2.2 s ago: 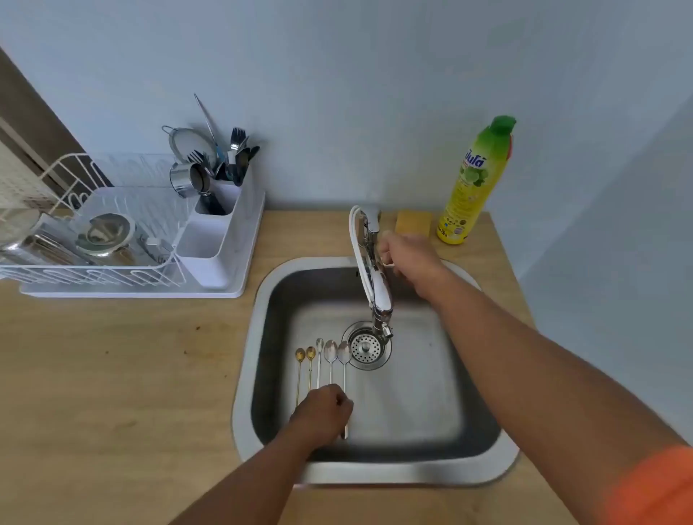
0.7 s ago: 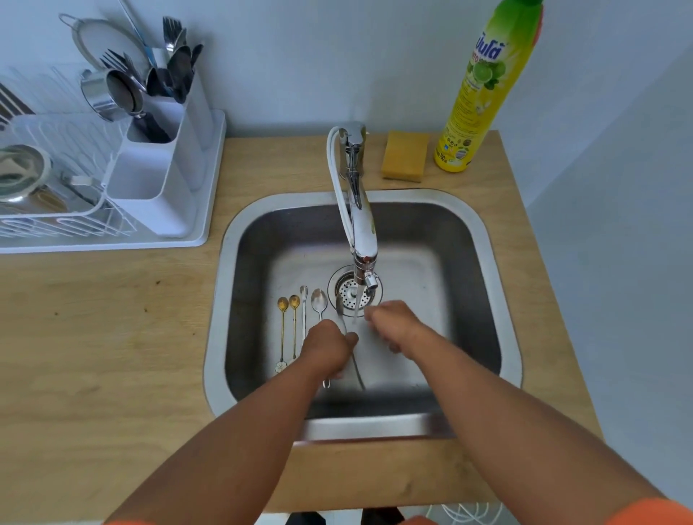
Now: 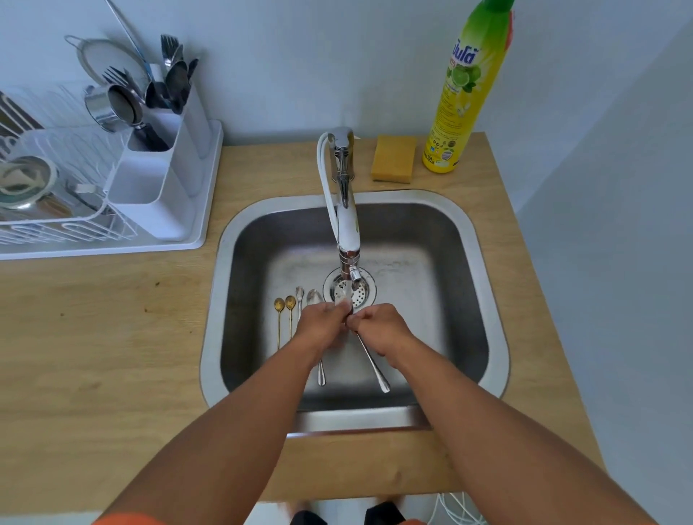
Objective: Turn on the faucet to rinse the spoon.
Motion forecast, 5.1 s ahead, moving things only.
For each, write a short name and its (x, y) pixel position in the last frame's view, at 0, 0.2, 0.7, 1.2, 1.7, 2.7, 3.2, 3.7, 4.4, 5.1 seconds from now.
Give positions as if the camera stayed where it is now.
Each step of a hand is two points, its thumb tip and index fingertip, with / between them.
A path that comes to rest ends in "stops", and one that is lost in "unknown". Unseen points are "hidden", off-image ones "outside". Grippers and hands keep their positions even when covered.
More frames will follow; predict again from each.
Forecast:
long silver spoon: (365, 344) (367, 347) (370, 347) (366, 349) (393, 343) (390, 336) stops
left hand: (348, 299)/(349, 317) (359, 295)/(355, 310) (348, 314)/(355, 309) (345, 289)/(357, 303) (347, 316)/(360, 313) (357, 317)/(357, 308) (331, 293)/(351, 301) (342, 287)/(362, 297) (366, 304)/(362, 307) (359, 300)/(362, 303)
right hand: (350, 320)/(350, 329) (353, 319)/(355, 333) (357, 318)/(354, 329) (355, 316)/(353, 331) (368, 316)/(368, 331) (361, 325)/(362, 333) (363, 318)/(366, 332) (362, 316)/(360, 329) (370, 316)/(368, 328) (370, 309)/(363, 322)

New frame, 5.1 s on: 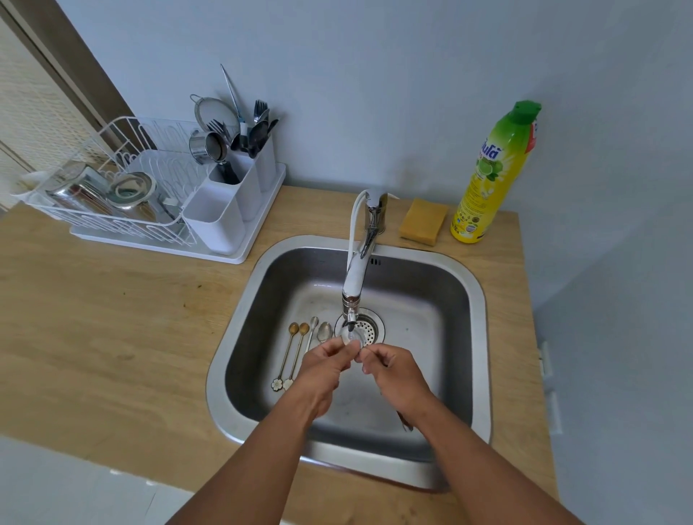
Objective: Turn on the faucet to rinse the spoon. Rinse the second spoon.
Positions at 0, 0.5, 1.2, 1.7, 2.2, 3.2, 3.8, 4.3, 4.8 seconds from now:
long silver spoon: (377, 379) (377, 374) (364, 374) (360, 374) (357, 356) (343, 361) (360, 352) (369, 355) (393, 382)
left hand: (359, 341)/(360, 345) (336, 320)/(347, 334) (353, 330)/(359, 327) (354, 336)/(359, 336) (358, 363)/(363, 371) (346, 344)/(358, 355) (363, 348)/(363, 356) (357, 378)/(365, 383) (322, 360)/(318, 363)
right hand: (367, 352)/(357, 363) (363, 349)/(360, 359) (358, 344)/(352, 364) (355, 345)/(353, 354) (359, 327)/(356, 333) (352, 333)/(349, 340) (362, 320)/(359, 325) (369, 328)/(369, 336) (395, 359)/(398, 367)

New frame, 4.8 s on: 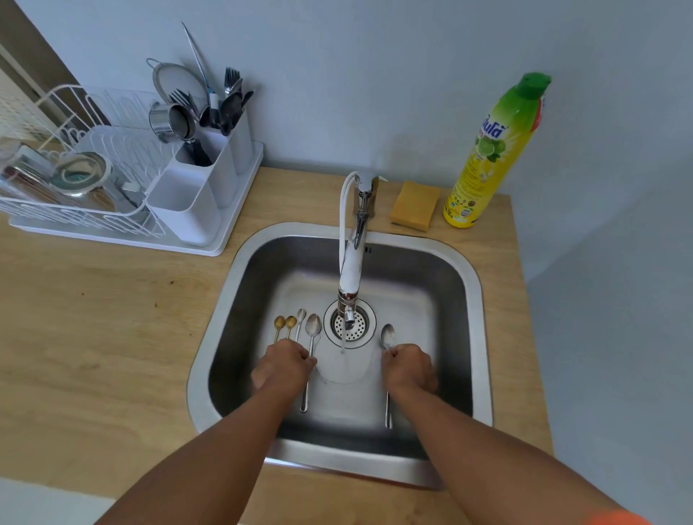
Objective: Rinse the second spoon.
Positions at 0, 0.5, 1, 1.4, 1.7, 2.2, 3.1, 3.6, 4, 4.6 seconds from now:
long silver spoon: (309, 363) (312, 360) (314, 364) (348, 374) (361, 380) (368, 385) (369, 380) (370, 383) (372, 380) (372, 376)
left hand: (313, 355)/(308, 358) (313, 359)/(307, 367) (315, 361)/(308, 369) (348, 366)/(348, 378) (340, 356)/(346, 369) (341, 323)/(347, 333) (339, 329)/(348, 334) (339, 324)/(346, 333) (360, 328)/(352, 336) (347, 321)/(344, 327)
right hand: (388, 350)/(391, 358) (385, 346)/(390, 354) (379, 345)/(389, 354) (345, 346)/(345, 354) (349, 357)/(346, 360) (355, 359)/(353, 369) (357, 349)/(355, 362) (354, 353)/(353, 366) (354, 349)/(356, 359) (354, 340)/(347, 349)

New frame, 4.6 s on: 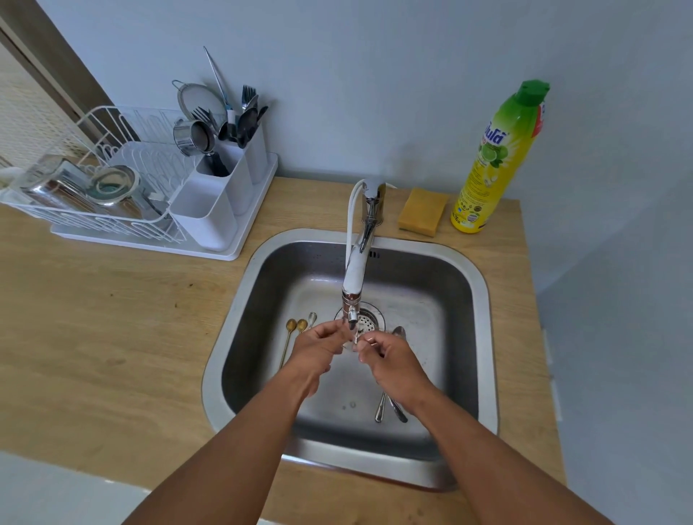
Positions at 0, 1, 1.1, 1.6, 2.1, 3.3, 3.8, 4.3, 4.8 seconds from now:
long silver spoon: (376, 376) (373, 376) (375, 374) (380, 370) (375, 372) (365, 344) (334, 365) (350, 351) (349, 350)
left hand: (354, 323)/(351, 329) (351, 319)/(345, 335) (340, 318)/(343, 334) (339, 318)/(351, 328) (356, 325)/(354, 329) (359, 363)/(361, 374) (339, 341)/(351, 353) (356, 344)/(355, 348) (345, 360)/(347, 370)
right hand: (360, 342)/(353, 350) (357, 348)/(352, 356) (358, 349)/(352, 355) (369, 337)/(363, 343) (361, 347)/(360, 358) (372, 312)/(364, 317) (343, 328)/(335, 333) (353, 323)/(352, 333) (350, 323)/(350, 328)

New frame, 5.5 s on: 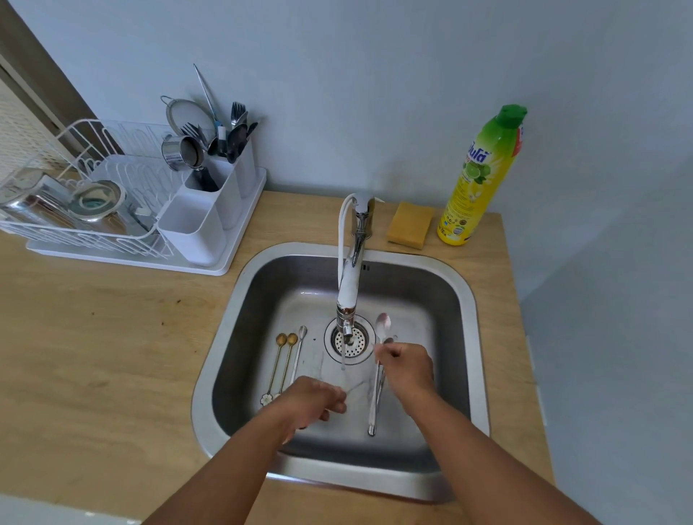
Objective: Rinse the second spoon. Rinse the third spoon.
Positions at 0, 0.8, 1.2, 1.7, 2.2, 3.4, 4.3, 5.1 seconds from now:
long silver spoon: (378, 370) (386, 382) (396, 390) stops
slim small-bowled silver spoon: (295, 370) (282, 368) (296, 374) (320, 377) (344, 391) (351, 389) (363, 394) (373, 383)
left hand: (340, 386)/(345, 398) (286, 363)/(283, 368) (297, 370)/(290, 375) (317, 368)/(312, 379) (342, 379)/(340, 386) (350, 348)/(350, 347) (335, 351)/(348, 352) (339, 335)/(349, 353)
right hand: (375, 344)/(374, 358) (385, 363)/(389, 368) (392, 372)/(398, 376) (360, 363)/(361, 363) (339, 364)/(340, 361) (345, 377)/(348, 382) (350, 374)/(359, 387) (353, 371)/(352, 374)

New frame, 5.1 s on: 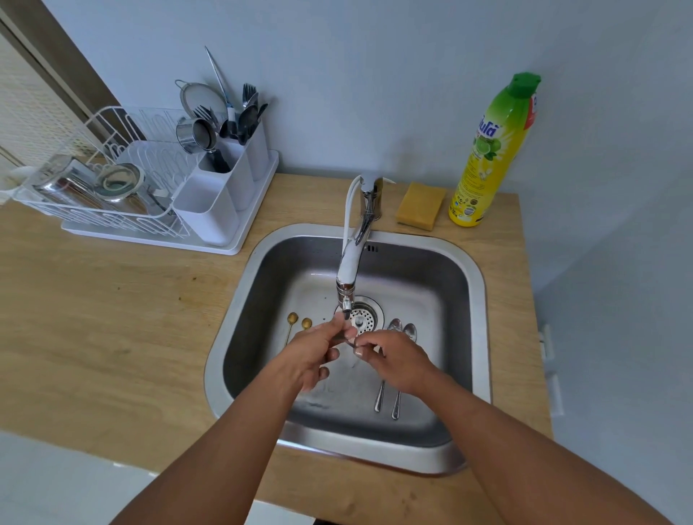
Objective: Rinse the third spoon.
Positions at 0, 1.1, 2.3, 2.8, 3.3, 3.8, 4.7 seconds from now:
slim small-bowled silver spoon: (374, 359) (362, 364) (343, 371) (344, 371) (342, 351) (349, 337) (350, 338)
left hand: (343, 313)/(353, 331) (346, 317)/(358, 313) (349, 328)/(355, 337) (354, 327)/(356, 340) (347, 340)/(349, 351) (343, 334)/(356, 346) (348, 339)/(356, 350)
right hand: (357, 349)/(356, 352) (355, 344)/(349, 352) (355, 329)/(351, 335) (357, 327)/(351, 332) (361, 312)/(356, 322) (369, 298)/(364, 305) (353, 320)/(352, 320)

